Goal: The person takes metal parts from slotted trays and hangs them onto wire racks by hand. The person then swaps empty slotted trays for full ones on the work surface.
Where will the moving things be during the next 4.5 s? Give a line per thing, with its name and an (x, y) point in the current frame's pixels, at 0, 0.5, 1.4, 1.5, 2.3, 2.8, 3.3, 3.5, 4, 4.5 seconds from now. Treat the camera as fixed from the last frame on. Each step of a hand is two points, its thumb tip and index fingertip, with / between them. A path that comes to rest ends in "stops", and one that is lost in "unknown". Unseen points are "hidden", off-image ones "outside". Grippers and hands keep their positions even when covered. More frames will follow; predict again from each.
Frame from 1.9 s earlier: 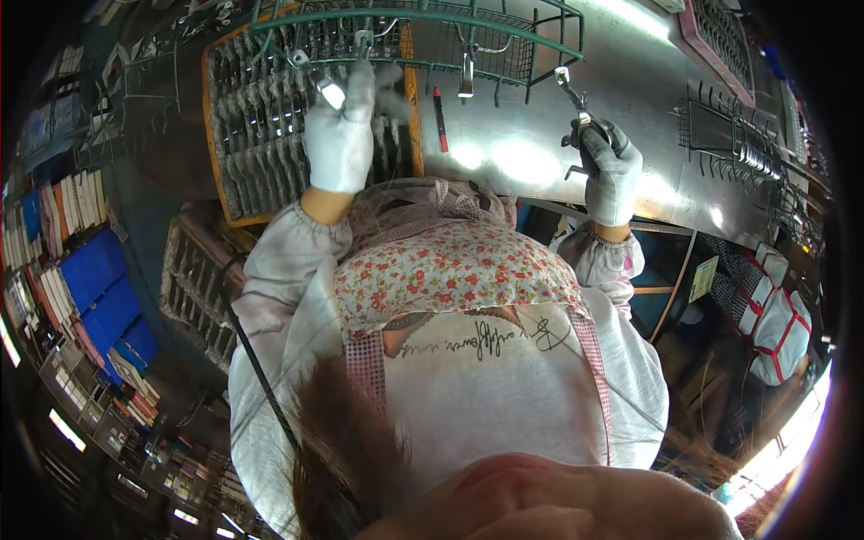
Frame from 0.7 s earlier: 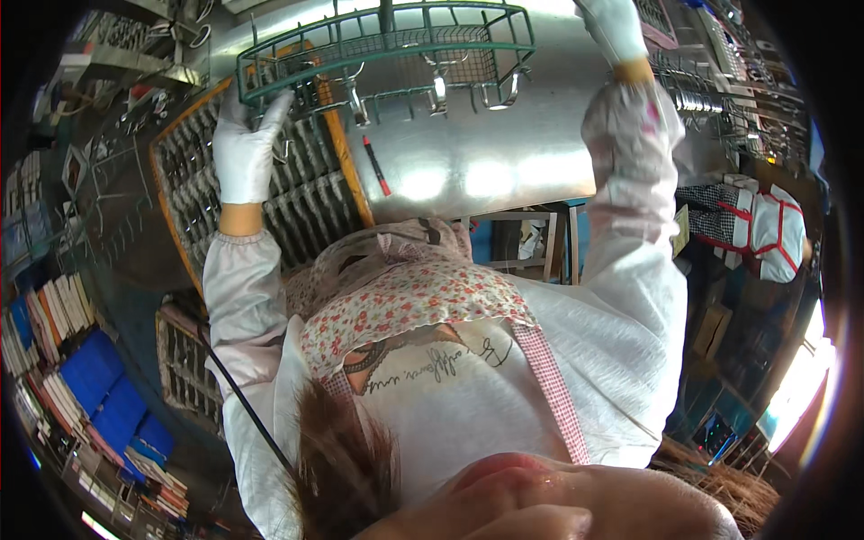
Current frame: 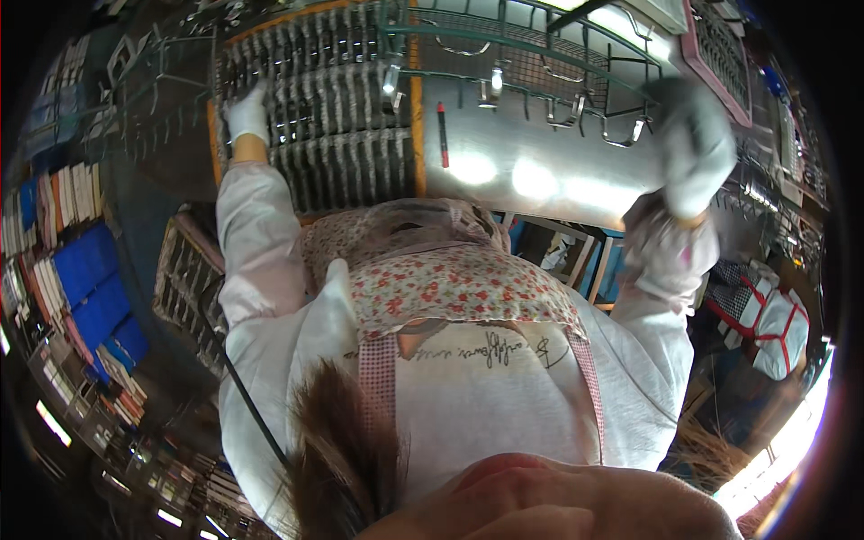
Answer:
bunch of chrome metal hooks: hidden hidden (292, 125) (288, 115) outside outside outside outside (294, 43) (207, 157)
bunch of chrome metal hooks: hidden hidden (330, 120) (428, 160) (669, 23) (633, 10) outside outside hidden hidden
left hand: (256, 88)/(254, 91) (272, 124)/(260, 132) (291, 117)/(288, 123) (306, 113)/(298, 124) outside outside outside outside outside (231, 148)/(227, 156)
right hand: (658, 136)/(650, 118) (319, 129)/(329, 121) (330, 147)/(332, 137) (453, 192)/(431, 186) (676, 11)/(675, 25) outside/(624, 8) outside outside outside (561, 237)/(552, 212)

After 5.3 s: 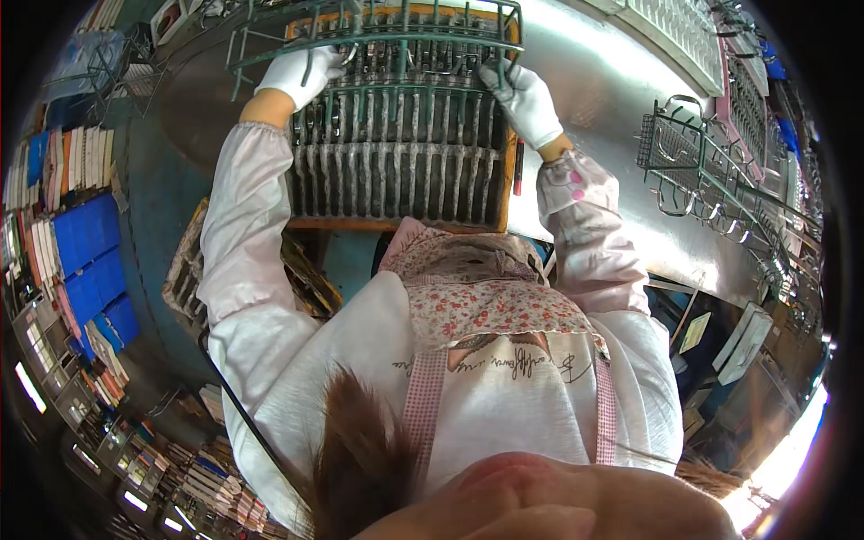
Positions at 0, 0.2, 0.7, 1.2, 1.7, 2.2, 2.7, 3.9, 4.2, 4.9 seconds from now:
green wire rack: (378, 43) (376, 49) (515, 59) stops
bunch of chrome metal hooks: hidden hidden hidden hidden (304, 109) (328, 107) (242, 134) (126, 126) (141, 119) (137, 114)
bunch of chrome metal hooks: hidden hidden hidden hidden hidden hidden (352, 54) (205, 70) (211, 69) (234, 55)
left hand: (331, 59)/(333, 54) (339, 71)/(341, 63) (274, 160)/(269, 166) (294, 119)/(290, 122) (313, 109)/(310, 115) (346, 113)/(334, 115) (249, 136)/(258, 130) (126, 127)/(143, 122) (140, 112)/(160, 108) (124, 113)/(148, 104)
right hand: (484, 72)/(477, 67) (495, 69)/(494, 62) (531, 139)/(536, 134) (380, 134)/(385, 121) (339, 115)/(355, 117) (399, 60)/(414, 58) (342, 60)/(352, 58) (202, 88)/(211, 89) (210, 88)/(216, 84) (239, 59)/(245, 72)

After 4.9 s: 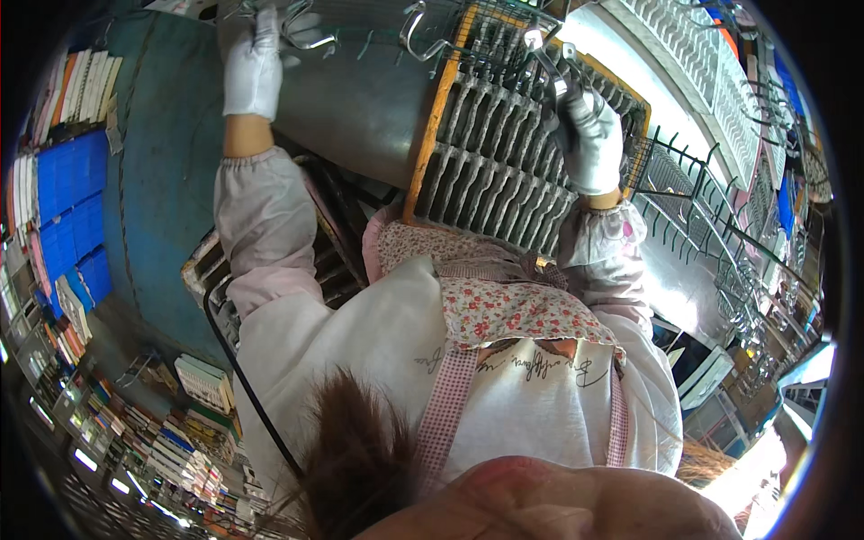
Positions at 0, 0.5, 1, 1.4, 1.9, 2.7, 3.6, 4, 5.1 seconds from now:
bunch of chrome metal hooks: (277, 24) outside hidden hidden hidden hidden hidden hidden hidden
left hand: (264, 11)/(293, 17) outside outside (352, 6)/outside (383, 80)/(390, 65) outside (483, 59)/(462, 62) (478, 51)/(464, 56) (487, 94)/(501, 93)
right hand: (573, 90)/(550, 97) (486, 42)/(483, 36) (487, 20)/(465, 4) (490, 46)/(473, 29) (607, 129)/(618, 122) (624, 131)/(628, 132) (605, 121)/(611, 135) (640, 105)/(647, 104) (667, 106)/(661, 94)

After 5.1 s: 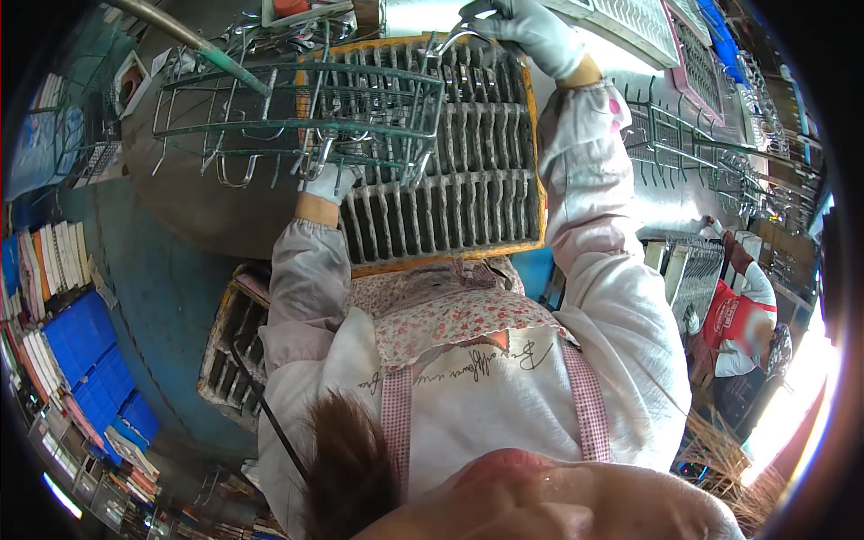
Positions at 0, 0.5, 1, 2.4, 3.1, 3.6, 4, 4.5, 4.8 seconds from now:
green wire rack: (300, 115) (300, 115) (300, 115) (375, 118) (431, 125) (437, 132) (441, 138) (440, 143) (503, 95)
bunch of chrome metal hooks: (331, 151) (356, 144) (347, 143) (201, 99) (252, 80) hidden hidden hidden hidden
left hand: (338, 134)/(354, 123) (358, 142)/(370, 130) (354, 152)/(361, 154) (194, 88)/(220, 101) (252, 63)/(246, 106) outside/(334, 40) outside/(343, 39) (400, 10)/(364, 45) (310, 25)/(323, 30)
right hand: (471, 23)/(464, 16) outside (411, 4)/outside (360, 190)/(329, 131) (421, 193)/(390, 138) (431, 200)/(401, 151) (432, 206)/(406, 156) (444, 206)/(432, 154) (562, 196)/(548, 143)

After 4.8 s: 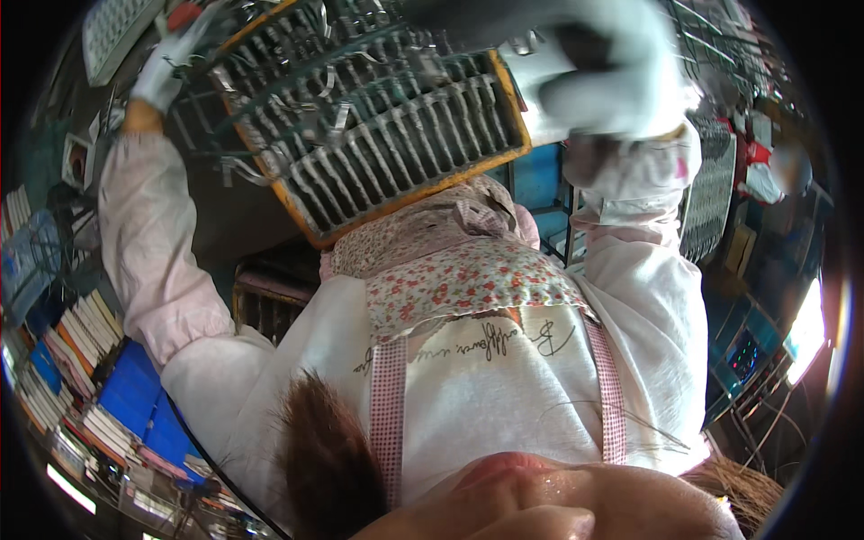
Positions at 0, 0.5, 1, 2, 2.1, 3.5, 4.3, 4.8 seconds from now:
orange-rimmed slotted tray: (367, 111) (360, 95) (358, 83) stops
bunch of chrome metal hooks: hidden hidden hidden (273, 40) (272, 31) (118, 313) (108, 284) (97, 312)
bunch of chrome metal hooks: hidden hidden hidden outside outside (129, 226) (136, 207) (160, 168)
left hand: (195, 25)/(213, 21) (247, 116)/(228, 120) (214, 73)/(214, 69) (285, 24)/(287, 29) (290, 27)/(294, 33) (130, 298)/(124, 283) (113, 271)/(115, 249) (86, 303)/(93, 269)
right hand: (519, 123)/(473, 51) (499, 54)/(503, 48) (426, 45)/(430, 34) (386, 57)/(388, 51) (398, 50)/(400, 45) (151, 254)/(150, 223) (157, 236)/(169, 205) (175, 200)/(193, 170)

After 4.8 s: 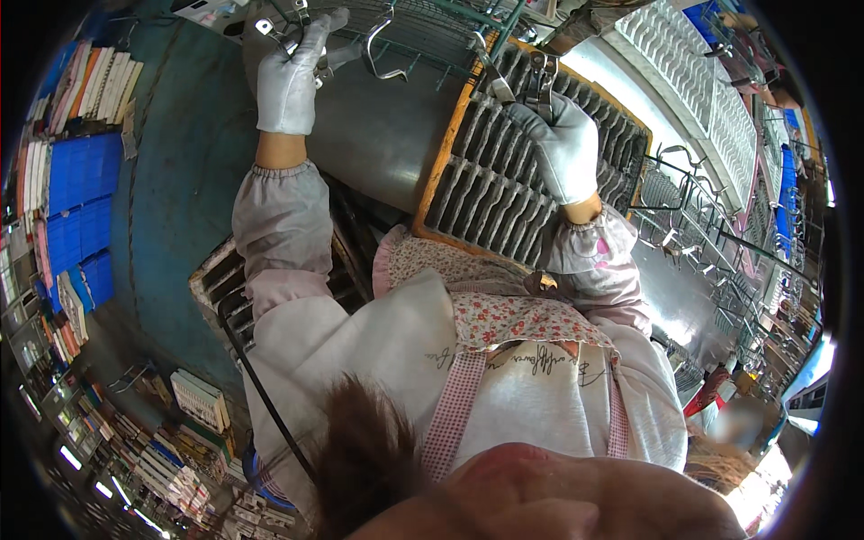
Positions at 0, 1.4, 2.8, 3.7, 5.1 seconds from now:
green wire rack: (412, 30) (412, 30) (412, 30) (495, 65) (532, 108)
bunch of chrome metal hooks: (290, 34) (305, 49) (325, 21) hidden hidden
bunch of chrome metal hooks: (521, 78) (566, 114) (583, 133) hidden hidden
left hand: (316, 14)/(338, 15) (293, 32)/(314, 51) (331, 18)/(309, 24) (594, 167)/(593, 109) (601, 227)/(615, 167)
right hand: (508, 103)/(520, 106) (559, 144)/(563, 141) (575, 166)/(573, 152) (662, 64)/(657, 79) (647, 48)/(630, 78)

